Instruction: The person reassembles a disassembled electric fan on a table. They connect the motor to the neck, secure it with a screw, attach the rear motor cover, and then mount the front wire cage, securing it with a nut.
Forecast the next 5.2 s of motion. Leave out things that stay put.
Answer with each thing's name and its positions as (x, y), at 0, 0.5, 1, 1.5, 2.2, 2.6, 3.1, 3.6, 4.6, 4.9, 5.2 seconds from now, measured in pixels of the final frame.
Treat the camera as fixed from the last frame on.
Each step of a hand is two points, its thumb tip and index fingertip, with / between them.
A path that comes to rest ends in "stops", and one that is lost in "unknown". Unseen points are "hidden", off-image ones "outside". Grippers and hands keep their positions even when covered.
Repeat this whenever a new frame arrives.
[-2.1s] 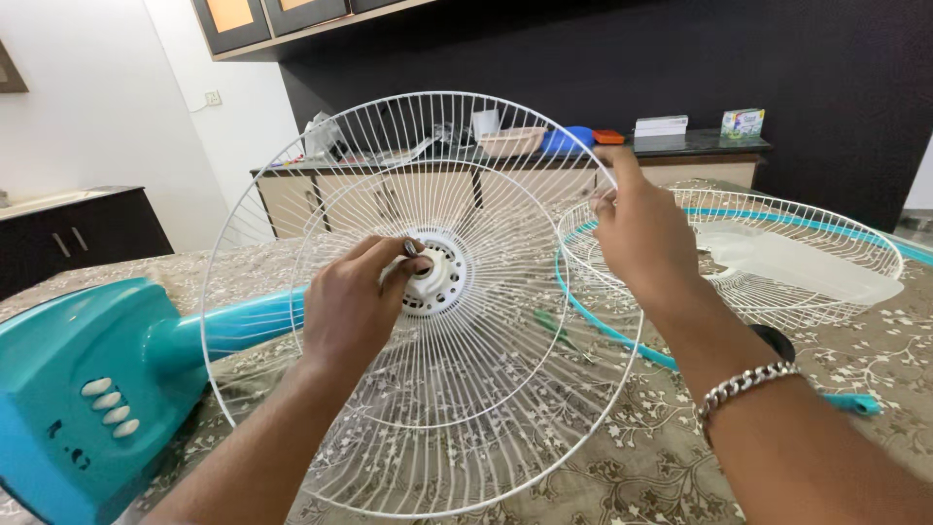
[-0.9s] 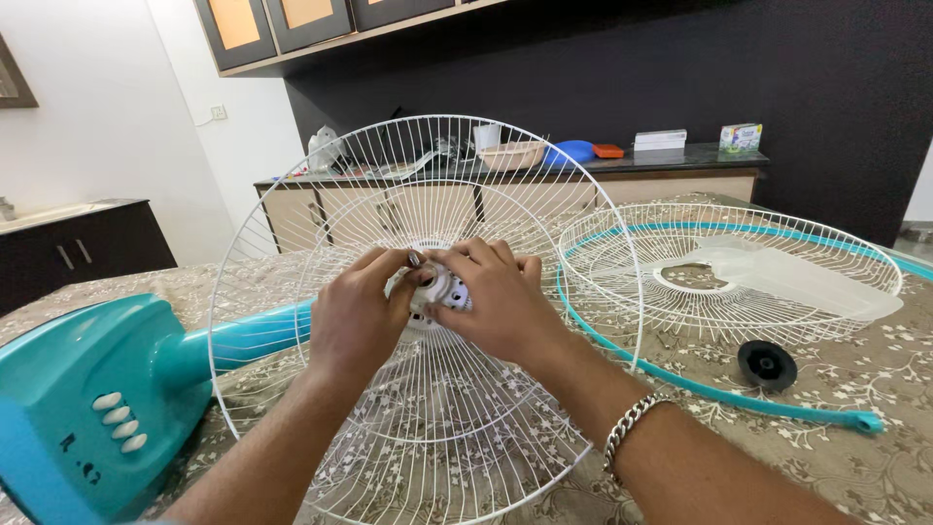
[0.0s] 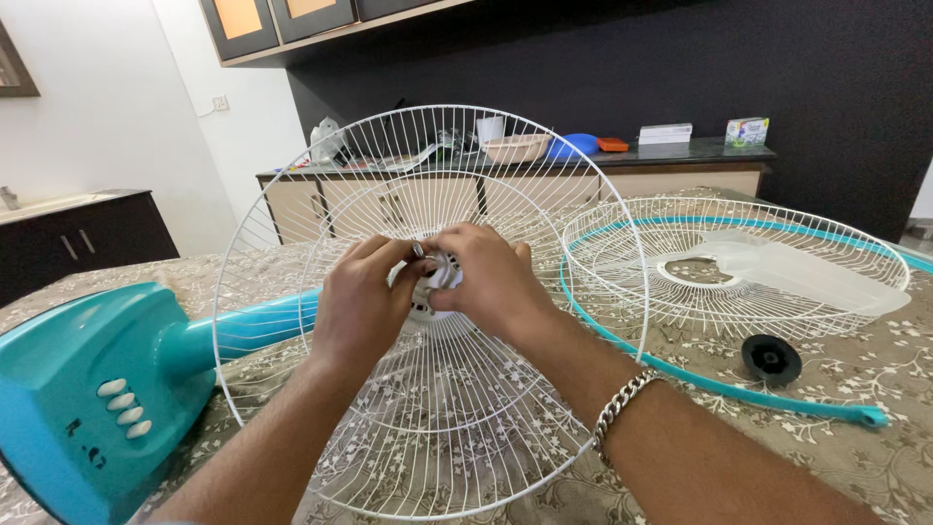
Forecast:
right hand: (428, 305)/(428, 252) (421, 305)/(431, 256) (423, 307)/(433, 253) (416, 304)/(432, 258) (426, 301)/(454, 245) (417, 305)/(445, 238) (401, 318)/(425, 219) (423, 300)/(455, 244) (405, 314)/(435, 226) (414, 310)/(439, 233) (437, 286)/(463, 259)

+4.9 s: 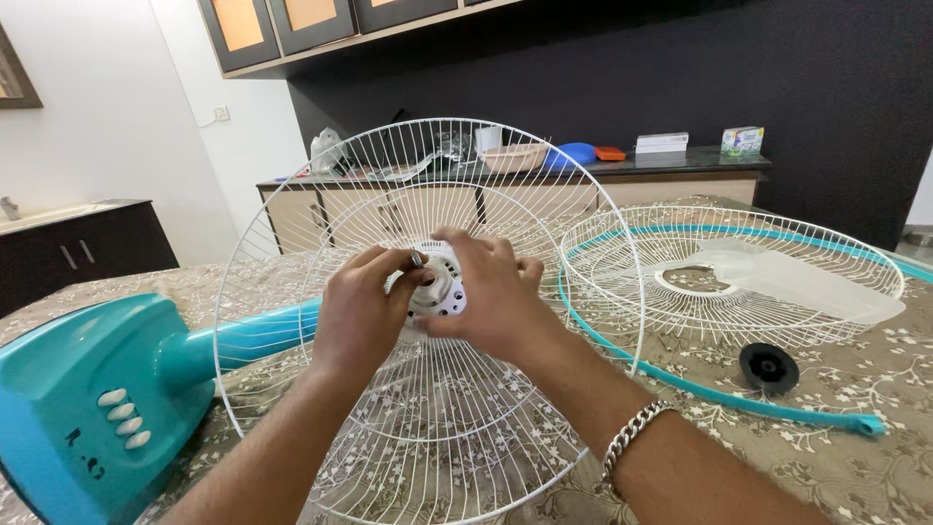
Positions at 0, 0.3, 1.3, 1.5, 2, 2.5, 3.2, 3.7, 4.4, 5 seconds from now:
left hand: (422, 271)/(418, 261) (425, 269)/(419, 259) (452, 281)/(441, 261) (473, 317)/(433, 263) (461, 316)/(428, 271) (455, 316)/(427, 264) (456, 320)/(425, 249) (469, 315)/(427, 268) stops
right hand: (414, 318)/(438, 241) (436, 294)/(461, 267) (591, 190)/(591, 165) (588, 187)/(604, 157) (447, 308)/(436, 266) (440, 314)/(433, 269) (425, 290)/(427, 256) (444, 308)/(447, 272) (433, 299)/(444, 291) (437, 312)/(457, 285)

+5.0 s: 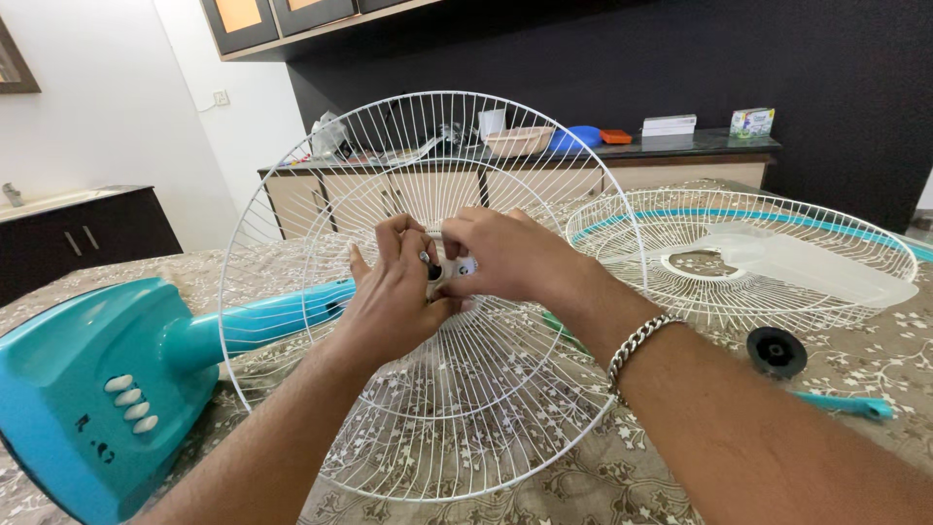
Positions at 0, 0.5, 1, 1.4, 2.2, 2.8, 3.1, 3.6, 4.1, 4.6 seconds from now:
left hand: (471, 299)/(429, 256) (471, 300)/(431, 253) (468, 296)/(429, 252) (459, 303)/(423, 250) (421, 263)/(426, 258) (427, 267)/(430, 255) (430, 273)/(430, 266) (446, 282)/(421, 249) (299, 307)/(234, 283) (279, 339)/(339, 330)
right hand: (439, 296)/(459, 270) (443, 287)/(447, 263) (445, 295)/(465, 263) (431, 290)/(461, 281) (439, 304)/(457, 267) (422, 304)/(449, 259) (453, 299)/(443, 254) (426, 297)/(466, 272) (431, 295)/(444, 243) (454, 295)/(453, 251)

